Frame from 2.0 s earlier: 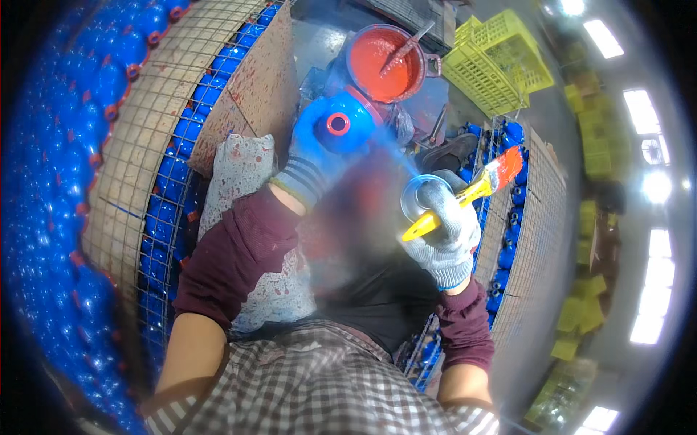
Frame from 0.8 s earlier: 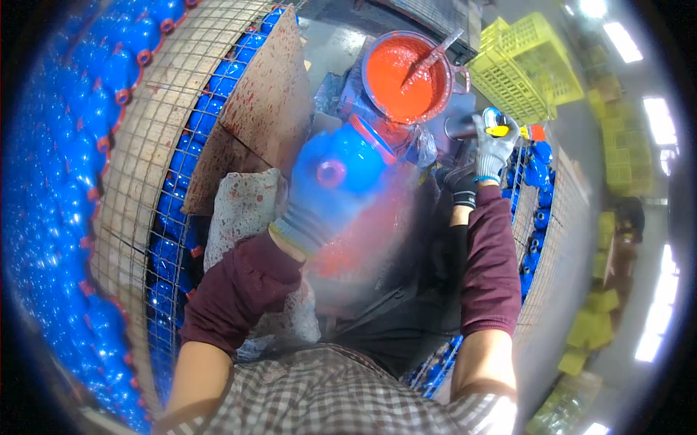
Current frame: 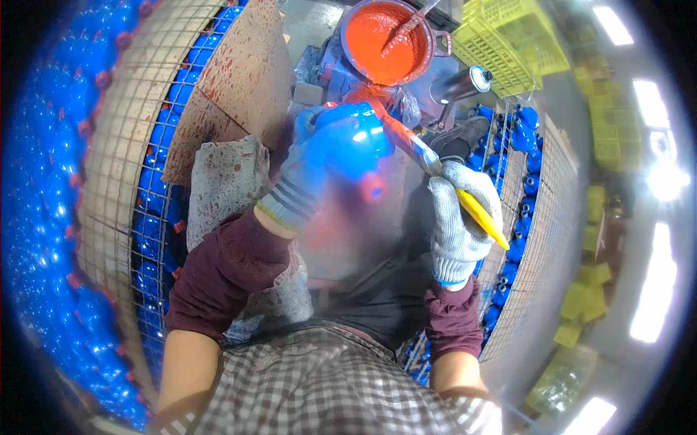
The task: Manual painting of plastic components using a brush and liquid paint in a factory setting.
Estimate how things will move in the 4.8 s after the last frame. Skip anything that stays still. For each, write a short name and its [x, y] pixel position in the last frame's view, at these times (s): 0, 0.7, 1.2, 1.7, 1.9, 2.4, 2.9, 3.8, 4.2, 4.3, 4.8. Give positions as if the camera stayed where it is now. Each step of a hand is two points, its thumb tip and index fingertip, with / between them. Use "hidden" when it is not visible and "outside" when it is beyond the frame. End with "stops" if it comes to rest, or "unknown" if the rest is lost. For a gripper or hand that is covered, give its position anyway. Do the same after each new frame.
yellow-handled paintbrush: [444, 176] [429, 199] [456, 219] [480, 211] [526, 185] [523, 126] [548, 203] [410, 84] [426, 124] [442, 152] [487, 258]
blue valve housing: [352, 141] [317, 127] [95, 287] [82, 280] hidden hidden hidden [89, 273] stops
blue valve housing: [523, 136] [523, 136] [523, 136] [523, 136] [523, 136] [527, 142] [505, 215] [306, 160] [308, 175] [323, 189] [392, 293]
left hand: [340, 125]/[336, 110] [262, 100]/[329, 89] [122, 282]/[84, 253] [98, 271]/[66, 243] [116, 250]/[85, 226] [181, 243]/[148, 222] [361, 248]/[385, 190] [241, 138]/[311, 136] [256, 151]/[330, 147] [290, 183]/[328, 158] [390, 306]/[397, 271]
right hand: [434, 187]/[450, 173] [424, 213]/[431, 207] [456, 228]/[458, 216] [467, 223]/[473, 213] [509, 181]/[517, 172] [502, 120]/[513, 118] [524, 207]/[537, 205] [413, 77]/[407, 79] [451, 122]/[432, 119] [472, 160]/[452, 149] [460, 248]/[468, 241]

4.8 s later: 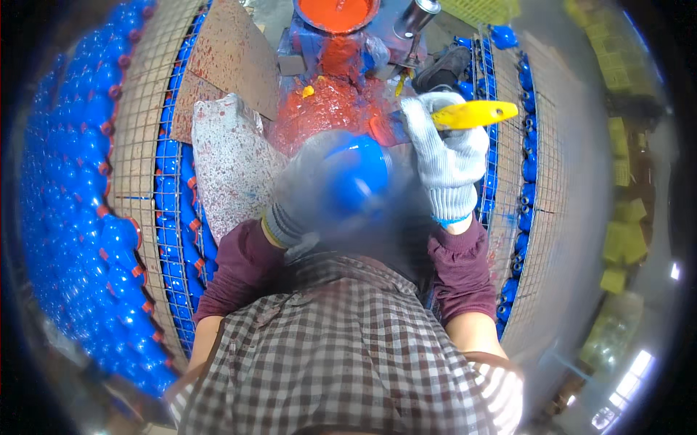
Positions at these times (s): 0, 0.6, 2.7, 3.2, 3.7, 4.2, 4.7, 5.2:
yellow-handled paintbrush: [441, 120] [420, 196] [445, 115] [406, 111] [416, 144] [419, 127] [430, 128] [425, 149]
blue valve housing: [355, 172] [325, 153] [352, 189] [353, 190] [340, 188] [342, 191] [194, 149] [116, 206]
left hand: [374, 203]/[357, 153] [315, 149]/[335, 139] [350, 188]/[369, 156] [350, 205]/[366, 160] [319, 192]/[348, 144] [322, 226]/[343, 148] [197, 163]/[201, 120] [136, 205]/[102, 193]
right hand: [406, 113]/[415, 108] [401, 197]/[412, 195] [457, 106]/[451, 98] [381, 113]/[392, 107] [420, 149]/[424, 136] [434, 133]/[427, 109] [457, 132]/[435, 132] [455, 129]/[436, 138]

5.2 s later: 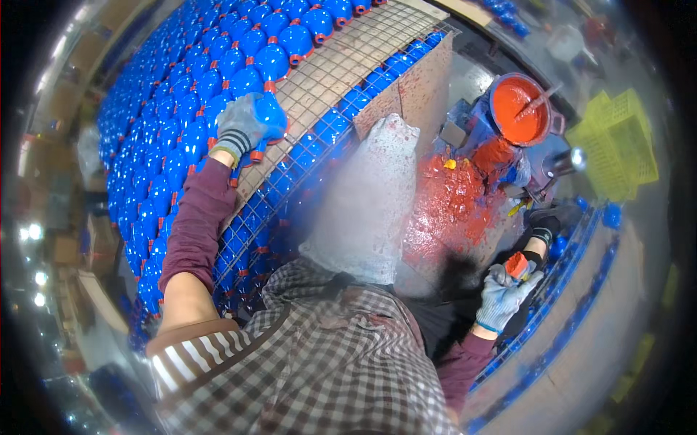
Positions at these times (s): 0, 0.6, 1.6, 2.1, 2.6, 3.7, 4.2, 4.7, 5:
yellow-handled paintbrush: [514, 272] [593, 265] [585, 260] [548, 164] [533, 156] [532, 285] [511, 299] [527, 255] [546, 253]
blue valve housing: [612, 215] [612, 215] [547, 263] [465, 201] [446, 159] [474, 246] [471, 228] [451, 226] [467, 252]
left hand: [281, 132]/[260, 97] [343, 146]/[340, 113] [478, 240]/[504, 198] [450, 176]/[466, 188] [413, 125]/[463, 154] [468, 273]/[487, 223] [467, 216]/[480, 220] [458, 236]/[471, 226] [469, 265]/[494, 230]
right hand: [543, 272]/[526, 269] [595, 264]/[596, 255] [566, 273]/[575, 271] [559, 160]/[548, 154] [534, 148]/[530, 152] [519, 266]/[530, 269] [497, 292]/[515, 289] [533, 262]/[538, 250] [538, 244]/[542, 240]

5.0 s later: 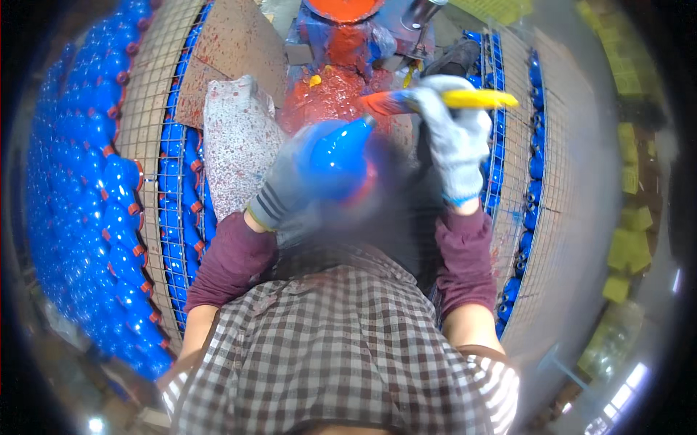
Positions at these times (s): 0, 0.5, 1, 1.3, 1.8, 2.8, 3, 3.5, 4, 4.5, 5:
yellow-handled paintbrush: [438, 100] [432, 125] [393, 109] [441, 103] [410, 97] [396, 137] [394, 141] [458, 92] [458, 5] [405, 70] [404, 75]
spray paint can: [423, 11] [423, 11] [423, 11] [423, 11] [423, 11] [423, 11] [423, 11] [423, 11] [433, 5] [374, 91] [363, 103]
blue valve housing: [340, 161] [342, 160] [362, 173] [371, 170] [363, 182] [342, 106] [324, 71] [301, 66] [304, 63] [299, 56] [306, 60]
left hand: [354, 170]/[360, 116] [355, 182]/[349, 125] [349, 197]/[336, 156] [331, 155]/[383, 127] [356, 190]/[377, 158] [304, 82]/[382, 71] [319, 54]/[369, 47] [269, 53]/[303, 46] [271, 51]/[306, 47] [290, 42]/[321, 39] [271, 48]/[310, 41]
right hand: [421, 97]/[423, 89] [408, 127]/[408, 113] [416, 154]/[397, 113] [429, 117]/[444, 99] [388, 108]/[392, 100] [401, 132]/[386, 119] [418, 146]/[390, 147] [452, 101]/[454, 89] outside/[462, 1] [362, 115]/[373, 90] [352, 131]/[360, 107]

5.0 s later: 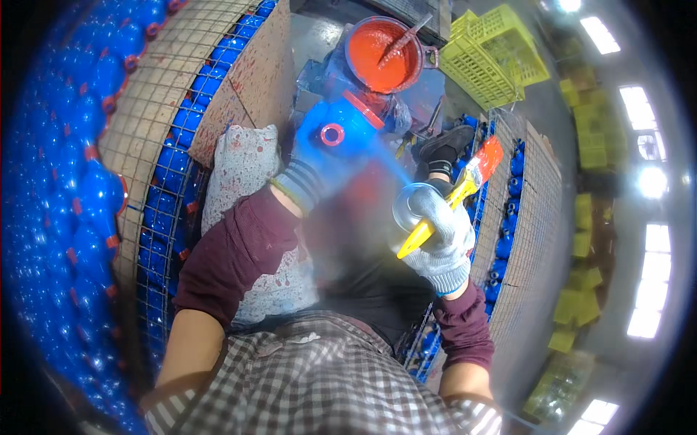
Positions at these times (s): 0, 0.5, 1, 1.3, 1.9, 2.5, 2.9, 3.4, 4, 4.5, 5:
yellow-handled paintbrush: [457, 194] [459, 187] [498, 138] [480, 95] [464, 223] [438, 277] [430, 280] [439, 260] [427, 253] [485, 276] [496, 331]
spray paint can: [414, 209] [413, 203] [451, 140] [444, 92] [450, 91] stops
blue valve housing: [344, 128] [341, 126] [334, 124] [338, 135] [363, 176] [379, 226] [375, 225] [293, 177] [116, 133] hidden hidden
wire mesh panel with cardboard: [535, 223] [535, 223] [535, 223] [535, 223] [535, 223] [535, 223] [535, 223] [535, 223] [535, 223] [535, 223] [524, 270]
left hand: [313, 103]/[352, 108] [314, 102]/[353, 107] [314, 99]/[349, 105] [317, 109]/[344, 114] [372, 196]/[364, 166] [386, 244]/[370, 200] [377, 205]/[384, 200] [256, 161]/[293, 134] [133, 129]/[104, 119] [152, 129]/[136, 106] [305, 187]/[303, 166]
right hand: [392, 228]/[414, 214] [390, 221]/[413, 205] [447, 138]/[489, 125] [446, 86]/[473, 85] [470, 228]/[475, 218] [425, 284]/[444, 278] [414, 285]/[432, 283] [430, 264]/[441, 262] [428, 260]/[432, 252] [470, 279]/[481, 273] [487, 325]/[492, 323]

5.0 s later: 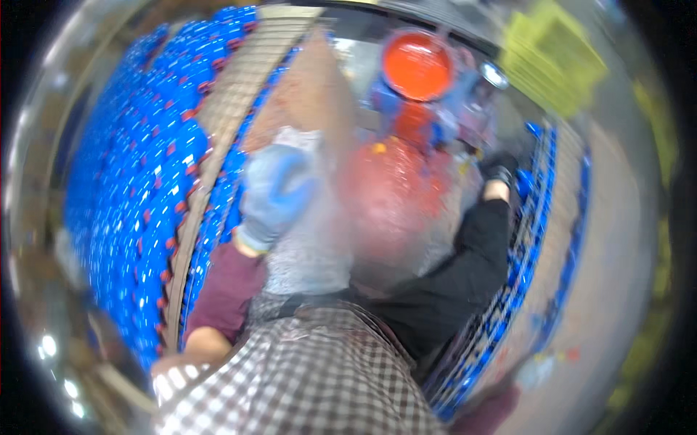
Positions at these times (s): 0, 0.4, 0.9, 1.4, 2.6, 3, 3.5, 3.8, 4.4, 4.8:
yellow-handled paintbrush: [553, 357] [577, 327] [576, 332] [576, 334] [579, 323] [569, 317] [564, 308] [588, 311] [476, 167] [440, 109]
blue valve housing: hidden [561, 309] [561, 309] [561, 309] [561, 309] [562, 310] [551, 314] [532, 311] [384, 179] [334, 139]
wire mesh panel with cardboard: [588, 283] [601, 293] [603, 304] [603, 307] [608, 298] [602, 314] stops
left hand: [309, 181]/[301, 162] [300, 199]/[303, 183] [314, 207]/[319, 193] [313, 205]/[318, 192] [322, 212]/[327, 198] [310, 207]/[314, 194] [302, 211]/[305, 194] [411, 258]/[433, 220] [367, 154]/[407, 158] [312, 136]/[339, 126]
right hand: [543, 349]/[550, 347] [565, 333]/[572, 324] [565, 337]/[570, 332] [561, 328]/[570, 330] [569, 327]/[572, 324] [550, 315]/[560, 314] [548, 308]/[554, 304] [549, 318]/[574, 317] [500, 165]/[478, 149] [441, 111]/[442, 107]

